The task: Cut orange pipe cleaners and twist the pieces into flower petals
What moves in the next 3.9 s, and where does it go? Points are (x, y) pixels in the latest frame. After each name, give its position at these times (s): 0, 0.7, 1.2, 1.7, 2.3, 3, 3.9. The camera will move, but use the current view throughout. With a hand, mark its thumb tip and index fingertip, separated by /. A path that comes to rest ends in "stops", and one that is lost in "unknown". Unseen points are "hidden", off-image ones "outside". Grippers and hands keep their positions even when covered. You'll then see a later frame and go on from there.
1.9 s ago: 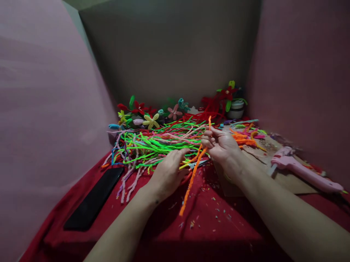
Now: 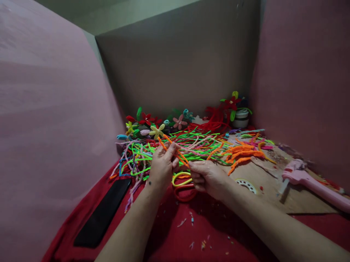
orange pipe cleaner: (176, 152) (174, 150) (179, 150) (181, 151) (188, 155) (189, 156) (184, 167)
left hand: (178, 143)/(179, 148) (185, 151)/(185, 151) (190, 154)/(189, 158) (187, 153)/(183, 158) (193, 156)/(187, 160) (192, 160)/(189, 166) (189, 168)/(185, 173)
right hand: (189, 163)/(194, 172) (189, 165)/(189, 170) (190, 164)/(189, 166) (186, 168)/(188, 174) (191, 166)/(192, 170) (193, 167)/(194, 170) (196, 170)/(192, 173)

